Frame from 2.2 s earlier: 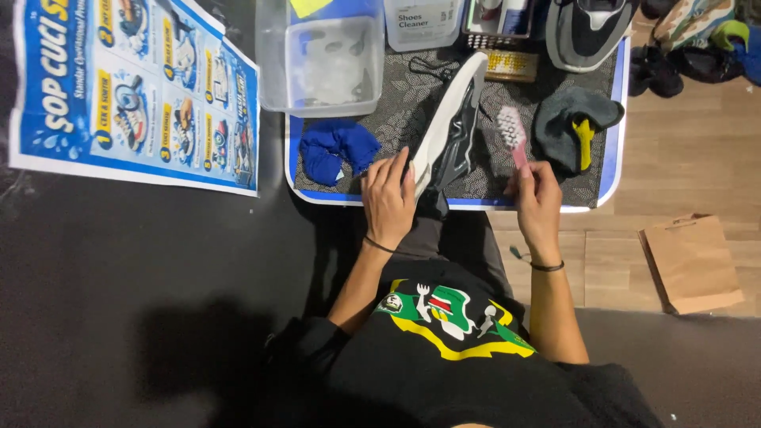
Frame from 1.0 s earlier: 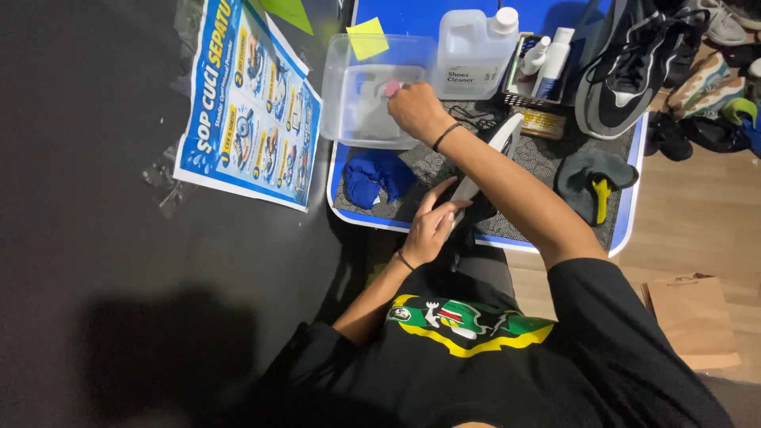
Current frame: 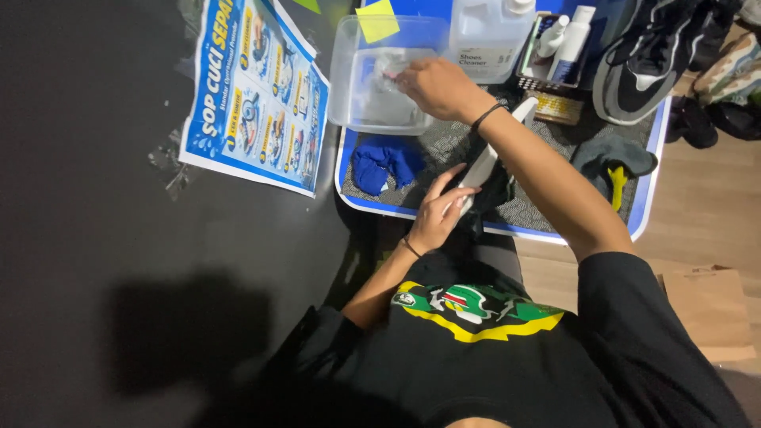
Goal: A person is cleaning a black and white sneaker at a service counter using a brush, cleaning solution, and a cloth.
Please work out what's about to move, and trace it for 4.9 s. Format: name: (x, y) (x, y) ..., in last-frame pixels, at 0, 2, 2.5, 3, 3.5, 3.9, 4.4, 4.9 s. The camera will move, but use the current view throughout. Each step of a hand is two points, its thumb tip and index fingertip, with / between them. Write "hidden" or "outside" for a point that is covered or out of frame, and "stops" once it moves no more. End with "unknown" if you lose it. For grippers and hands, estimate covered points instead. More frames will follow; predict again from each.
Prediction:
black and white sneaker: (491, 160) (483, 181) (496, 174) (480, 166) (473, 158) stops
pink scrub brush: (396, 77) hidden hidden hidden (507, 158) (493, 196) (486, 182) (496, 138)
left hand: (459, 199)/(476, 191) (471, 203)/(456, 171) (491, 179)/(469, 166) (461, 170)/(475, 174) (456, 176)/(461, 163) (446, 177)/(465, 170) (439, 179)/(460, 179) (447, 182)/(465, 178)

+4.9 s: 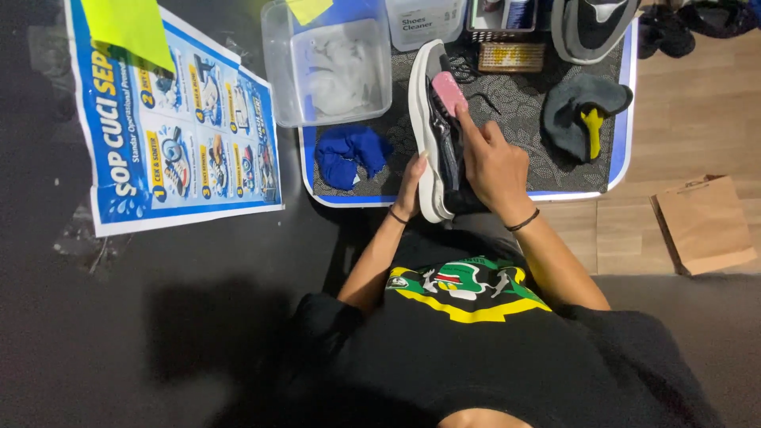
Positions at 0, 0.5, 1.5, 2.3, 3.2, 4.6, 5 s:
pink scrub brush: (457, 107) (469, 166) (456, 122) (453, 117) (455, 157) (465, 129) (468, 174)
left hand: (419, 157)/(438, 148) (413, 158)/(431, 147) (431, 164)/(438, 137) (431, 164)/(442, 141) (430, 165)/(437, 138) (435, 164)/(442, 135) (425, 161)/(433, 136)
right hand: (471, 145)/(455, 112) (482, 199)/(468, 169) (470, 160)/(460, 126) (466, 156)/(459, 118) (470, 192)/(458, 162) (476, 168)/(468, 130) (485, 207)/(471, 178)

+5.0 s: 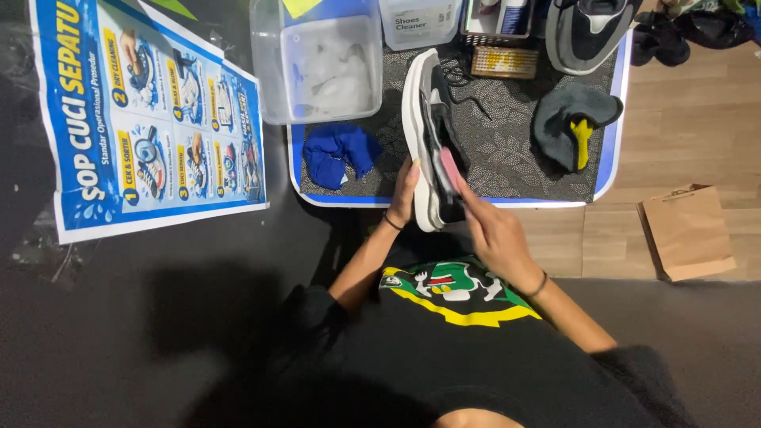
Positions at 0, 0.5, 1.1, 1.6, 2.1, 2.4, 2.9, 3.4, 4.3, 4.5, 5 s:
black and white sneaker: (433, 139) (437, 137) (443, 131) (444, 141) (456, 129) (443, 140) (446, 144) (434, 143) (436, 141) (432, 141) (443, 139)
pink scrub brush: (455, 180) (451, 118) (468, 164) (463, 177) (426, 122) (466, 136) (448, 131) (446, 179) (435, 148) (433, 135) (462, 183)
left hand: (414, 163)/(424, 137) (425, 162)/(428, 129) (426, 154)/(429, 123) (421, 167)/(430, 135) (433, 168)/(438, 139) (424, 167)/(443, 147) (422, 156)/(447, 154) (408, 159)/(431, 146) (412, 159)/(441, 145) (414, 158)/(444, 141) (421, 161)/(442, 142)
right hand: (471, 214)/(458, 184) (464, 157)/(458, 121) (478, 199)/(469, 166) (476, 211)/(465, 178) (444, 168)/(429, 130) (478, 178)/(471, 139) (457, 172)/(451, 132) (460, 211)/(446, 175) (453, 179)/(436, 147) (447, 167)/(432, 134) (477, 215)/(462, 182)

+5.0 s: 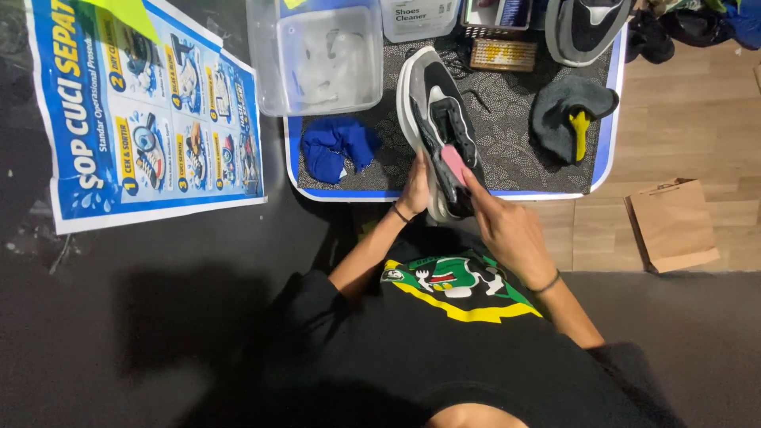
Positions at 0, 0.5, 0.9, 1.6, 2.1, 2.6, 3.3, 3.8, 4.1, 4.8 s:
pink scrub brush: (463, 175) (455, 169) (459, 169) (475, 204) (454, 167) (462, 163) (482, 194) (516, 144) stops
right hand: (478, 207)/(462, 174) (470, 201)/(453, 168) (471, 197)/(456, 166) (491, 235)/(474, 203) (466, 202)/(452, 169) (474, 196)/(461, 161) (506, 220)/(487, 191) (521, 157)/(520, 153) (528, 153)/(533, 139) (581, 121)/(592, 123)

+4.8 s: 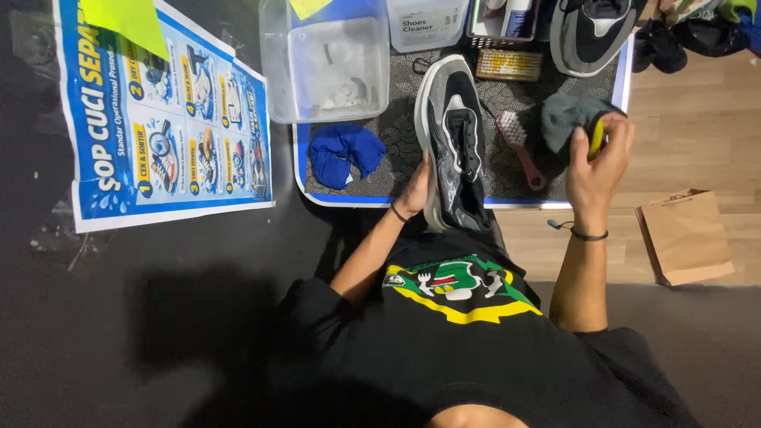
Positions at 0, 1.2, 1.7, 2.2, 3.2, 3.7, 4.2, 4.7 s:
grey and yellow cloth: (578, 124) (469, 109) (477, 153) (447, 123) (455, 123) (468, 128) (449, 114) (461, 157)
left hand: (426, 157)/(446, 138) (429, 156)/(454, 148) (423, 150)/(448, 155) (434, 148)/(455, 169) (435, 154)/(465, 152) (428, 154)/(459, 149) (431, 152)/(459, 141) (435, 142)/(461, 146)
right hand: (581, 130)/(593, 132) (476, 114)/(467, 87) (467, 197)/(452, 193) (464, 127)/(444, 118) (471, 133)/(449, 117) (459, 177)/(439, 156) (460, 147)/(441, 130) (447, 213)/(440, 199)

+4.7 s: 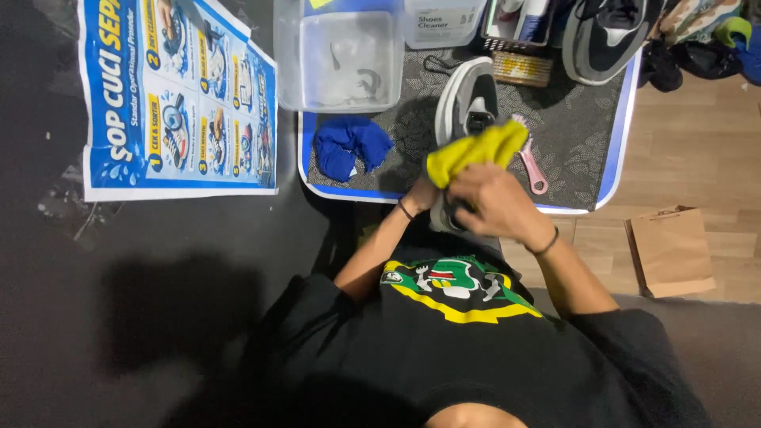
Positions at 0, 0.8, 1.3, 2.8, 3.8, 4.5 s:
grey and yellow cloth: (476, 156) (479, 137) (461, 126) (472, 151) (465, 178) (497, 236)
right hand: (458, 211)/(451, 197) (463, 197)/(457, 179) (474, 146)/(469, 128) (473, 187)/(472, 170) (468, 212)/(459, 198) (514, 236)/(499, 238)

